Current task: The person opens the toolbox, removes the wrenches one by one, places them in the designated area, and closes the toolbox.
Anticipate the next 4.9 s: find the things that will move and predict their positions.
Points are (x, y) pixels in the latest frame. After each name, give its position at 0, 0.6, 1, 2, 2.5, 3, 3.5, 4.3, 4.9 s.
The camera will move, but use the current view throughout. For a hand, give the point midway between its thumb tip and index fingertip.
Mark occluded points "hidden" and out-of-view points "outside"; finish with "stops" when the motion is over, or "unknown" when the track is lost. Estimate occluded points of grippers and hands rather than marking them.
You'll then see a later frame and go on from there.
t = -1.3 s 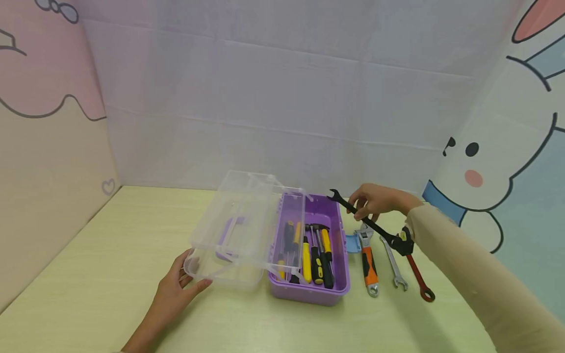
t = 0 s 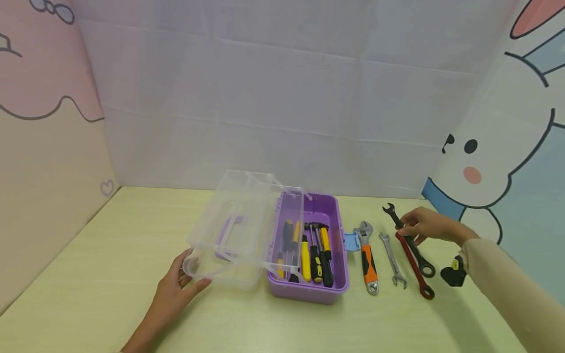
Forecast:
black combination wrench: (407, 237) (423, 254) (432, 261) (431, 265) stops
right hand: (396, 230) (413, 245) (423, 251) (422, 259) (424, 262) (426, 264) (426, 263) (425, 254) (403, 250)

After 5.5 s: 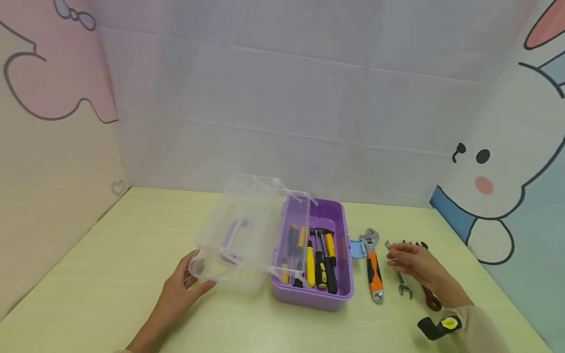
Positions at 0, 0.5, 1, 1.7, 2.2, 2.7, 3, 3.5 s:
left hand: (204, 265) (204, 266) (205, 266) (205, 265) (204, 265) (204, 263) (203, 256) (204, 242)
right hand: (387, 251) (371, 250) (362, 247) (347, 242) stops

